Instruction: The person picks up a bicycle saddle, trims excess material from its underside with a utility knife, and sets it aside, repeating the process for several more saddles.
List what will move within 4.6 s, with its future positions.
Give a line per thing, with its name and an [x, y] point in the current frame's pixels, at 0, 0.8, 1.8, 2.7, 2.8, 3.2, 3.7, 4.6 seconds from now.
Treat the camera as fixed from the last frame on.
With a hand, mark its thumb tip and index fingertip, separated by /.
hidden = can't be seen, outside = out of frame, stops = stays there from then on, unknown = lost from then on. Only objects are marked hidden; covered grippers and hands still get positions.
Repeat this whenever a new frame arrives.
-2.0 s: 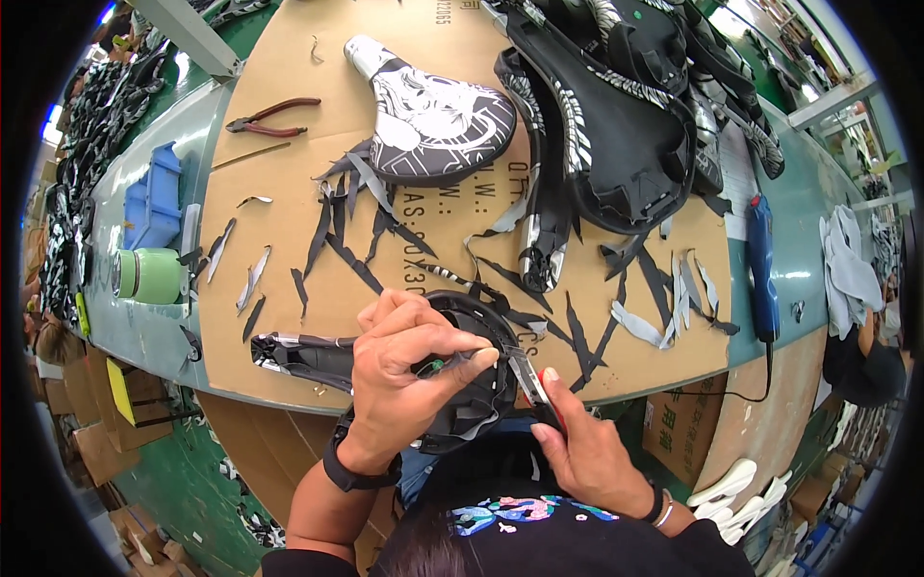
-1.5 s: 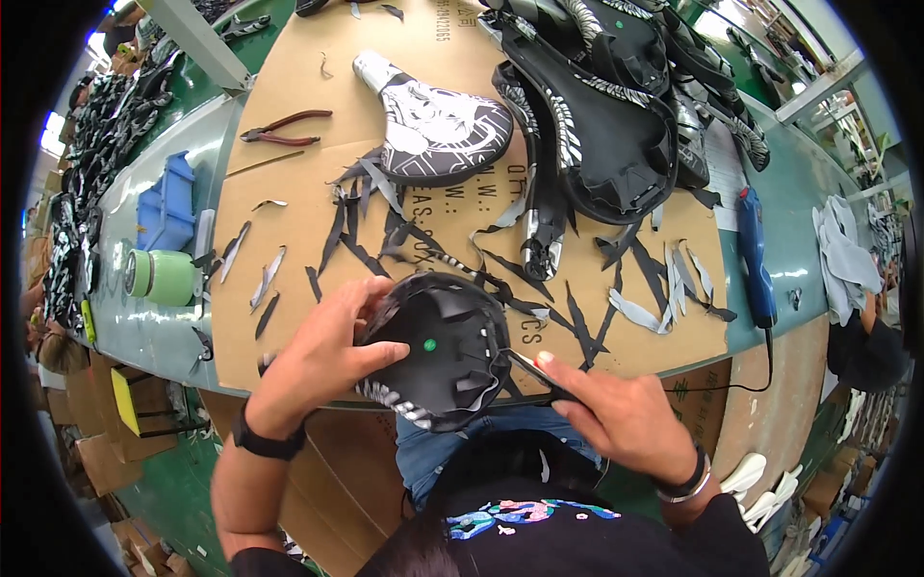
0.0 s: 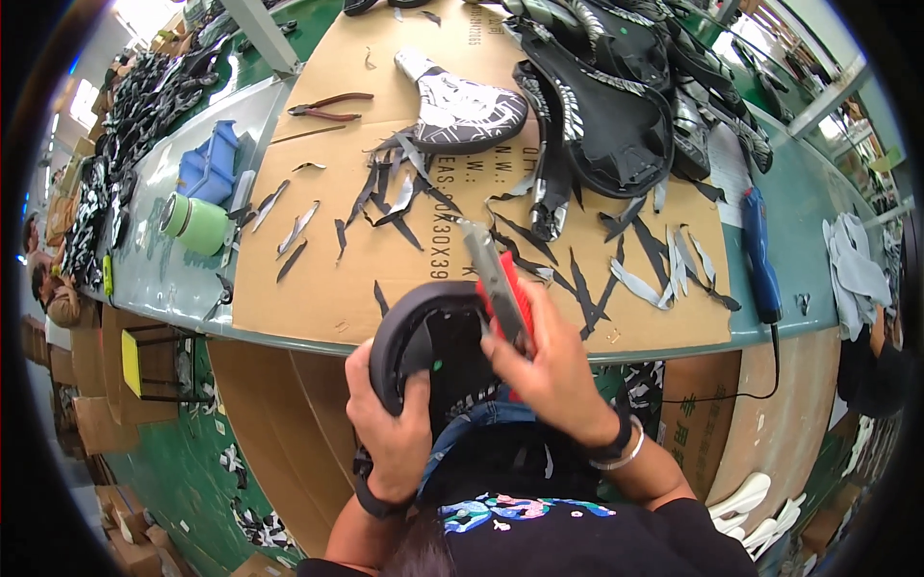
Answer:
red utility knife: [501, 296] [525, 252] [590, 299] [547, 225] [548, 230] [582, 301] [561, 316] [556, 252]
black and white bicycle saddle with green sticker: [433, 361] [501, 319] [494, 306] [466, 295] [468, 296] [480, 281] [485, 287] [499, 290]
left hand: [422, 367]/[388, 336] [492, 331]/[472, 269] [486, 293]/[452, 314] [367, 325]/[356, 265] [424, 352]/[431, 282] [481, 364]/[492, 308] [495, 366]/[498, 311] [538, 319]/[526, 318]
right hand: [484, 348]/[506, 278] [508, 303]/[510, 249] [569, 347]/[598, 264] [524, 268]/[548, 202] [524, 270]/[548, 204] [587, 339]/[583, 268] [559, 359]/[575, 287] [537, 272]/[552, 238]

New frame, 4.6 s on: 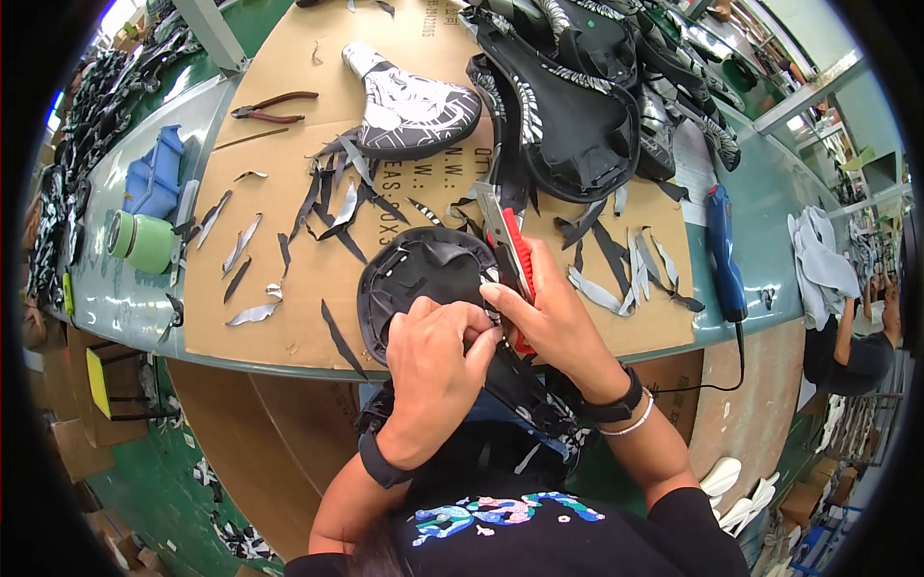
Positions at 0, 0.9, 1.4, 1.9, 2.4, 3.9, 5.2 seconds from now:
red utility knife: [511, 263] [518, 302] [499, 312] [542, 292] [590, 254] [563, 288] [512, 358]
black and white bicycle saddle with green sticker: [450, 314] [448, 321] [416, 333] [444, 295] outside outside hidden
black and white patterned bicycle saddle: [413, 108] [413, 108] [413, 108] [413, 108] [413, 108] [484, 271] [385, 332]
left hand: [494, 333]/[481, 333] [430, 283]/[426, 288] [400, 304]/[378, 297] [287, 287]/[263, 265] [342, 22]/[349, 40] [517, 257]/[517, 200] [459, 358]/[421, 298]
right hand: [491, 286]/[506, 247] [487, 338]/[519, 303] [475, 354]/[500, 318] [496, 322]/[518, 281] [557, 259]/[570, 238] [545, 298]/[553, 270] [523, 399]/[510, 334]

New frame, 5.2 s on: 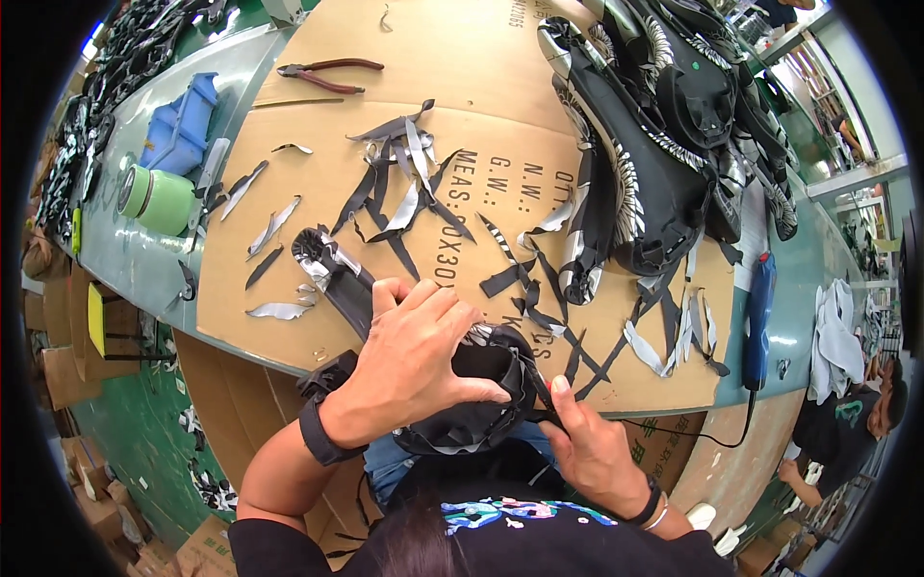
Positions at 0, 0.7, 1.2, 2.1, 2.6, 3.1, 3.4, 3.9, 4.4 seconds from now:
red utility knife: [549, 400] [597, 322] [553, 375] [543, 342] [511, 340] [489, 381] [504, 373] [507, 350] [502, 419]
black and white patterned bicycle saddle: [433, 368] [439, 386] [462, 363] [436, 328] [404, 264] [399, 271] [415, 284] [408, 327] [420, 379]
left hand: [500, 395]/[470, 326] [478, 368]/[440, 317] [511, 355]/[508, 346] [475, 243]/[468, 247] [472, 269]/[465, 258] [477, 257]/[470, 241] [387, 269]/[377, 212] [380, 305]/[379, 273] [383, 366]/[359, 345]
right hand: [548, 437]/[556, 381] [561, 357]/[581, 310] [555, 410]/[569, 350] [547, 384]/[556, 319] [506, 373]/[529, 311] [469, 407]/[514, 351] [496, 406]/[520, 345] [510, 386]/[517, 322] [496, 453]/[517, 390]

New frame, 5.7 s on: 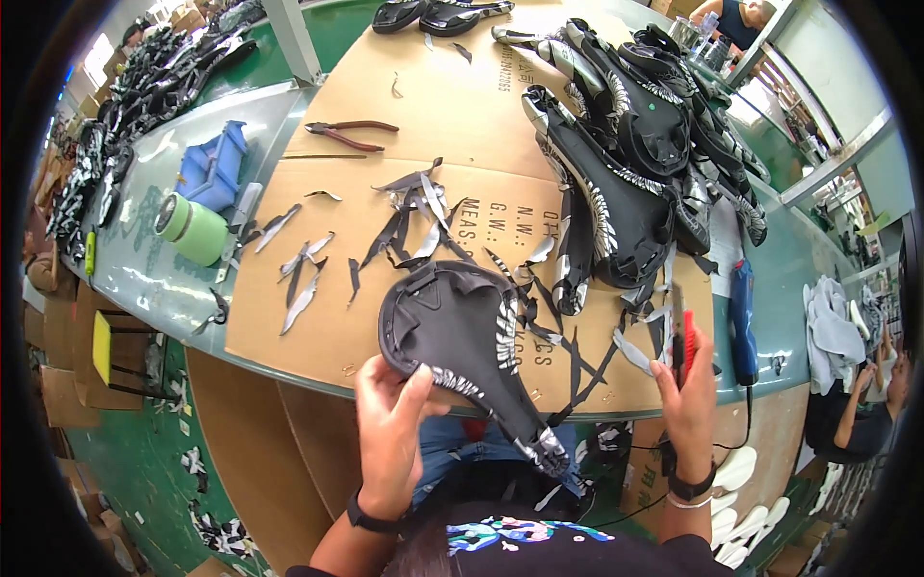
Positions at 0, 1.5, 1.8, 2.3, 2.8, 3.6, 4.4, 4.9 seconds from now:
red utility knife: [684, 343] [561, 377] [549, 386] [541, 384] [544, 386] [545, 414] [507, 406] [550, 419]
black and white patterned bicycle saddle: [462, 343] [487, 357] [488, 356] [484, 355] [481, 345] [485, 351] [475, 351] [476, 350]
left hand: [420, 371]/[403, 348] [508, 344]/[500, 341] [509, 341]/[500, 337] [507, 331]/[496, 329] [449, 335]/[449, 292] [463, 400]/[460, 336] [458, 409]/[455, 353] [454, 409]/[454, 354]
right hand: [660, 364]/[688, 323] [557, 407]/[570, 352] [552, 417]/[555, 359] [542, 420]/[551, 360] [556, 431]/[552, 370] [556, 449]/[550, 397] [530, 436]/[502, 387] [560, 444]/[516, 411]

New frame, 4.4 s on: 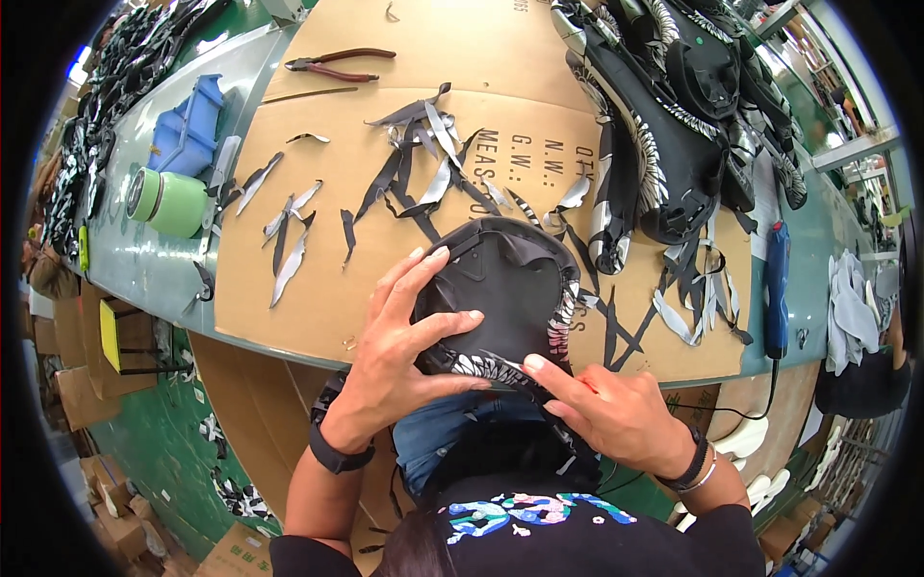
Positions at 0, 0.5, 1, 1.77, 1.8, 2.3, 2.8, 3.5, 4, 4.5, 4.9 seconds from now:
red utility knife: [534, 381] [580, 393] [592, 374] [846, 454] hidden hidden hidden [675, 307] [625, 334] [618, 349] [614, 387]
black and white patterned bicycle saddle: [498, 317] [499, 317] [517, 324] [476, 45] [444, 38] outside stops
black and white patterned bicycle saddle: [664, 141] [664, 141] [664, 141] [664, 141] [664, 141] [664, 141] [660, 168] [493, 319] [482, 334] [477, 342] [475, 348]
left hand: [478, 383]/[475, 321] [474, 382]/[473, 321] [490, 383]/[488, 368] [449, 113]/[469, 145] [427, 73]/[447, 105] outside [568, 119]/[614, 80] [365, 301]/[402, 252] [560, 347]/[525, 265] [549, 361]/[524, 286] [549, 365]/[527, 293]
right hand: [558, 412]/[531, 362] [589, 419]/[545, 386] [565, 431]/[589, 370] [841, 492]/[827, 471] unknown

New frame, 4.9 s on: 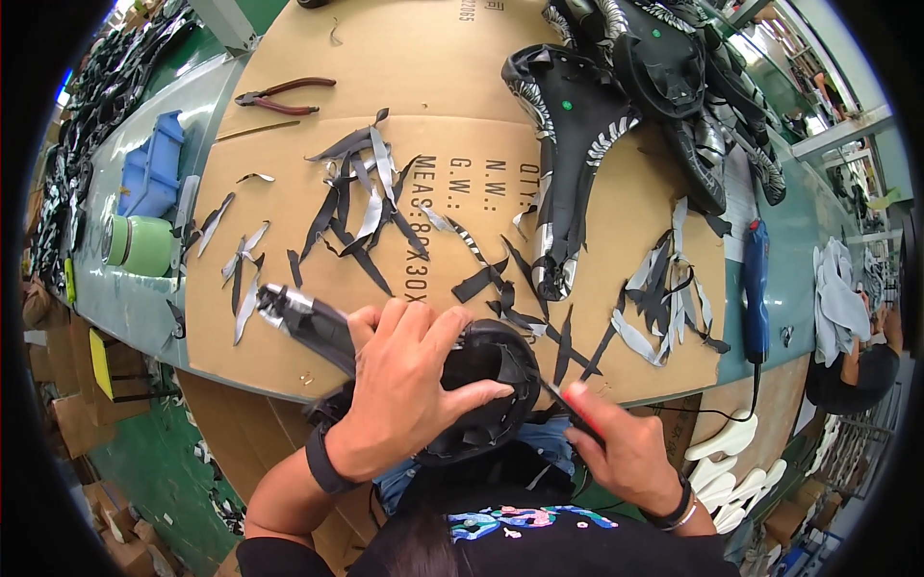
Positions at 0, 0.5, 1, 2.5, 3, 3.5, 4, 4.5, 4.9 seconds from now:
red utility knife: [575, 410] [580, 320] [590, 369] [512, 447] [535, 393] [549, 449] [638, 286] [576, 343] [576, 379]
black and white patterned bicycle saddle: [426, 378] [432, 387] [445, 377] [422, 431] [443, 453] [383, 387] [491, 367] [499, 358] [486, 372]
left hand: [501, 393]/[472, 323] [484, 377]/[443, 319] [512, 359]/[512, 354] [407, 435]/[381, 426] [436, 464]/[399, 448] [354, 375]/[326, 339] [521, 448]/[514, 445] [512, 309]/[498, 323] [405, 293]/[426, 293]
right hand: [569, 436]/[578, 377] [551, 355]/[565, 306] [573, 393]/[594, 321] [506, 478]/[522, 420] [511, 426]/[554, 362] [527, 523]/[509, 444] [589, 339]/[606, 274] [593, 392]/[579, 319] [575, 420]/[591, 356]

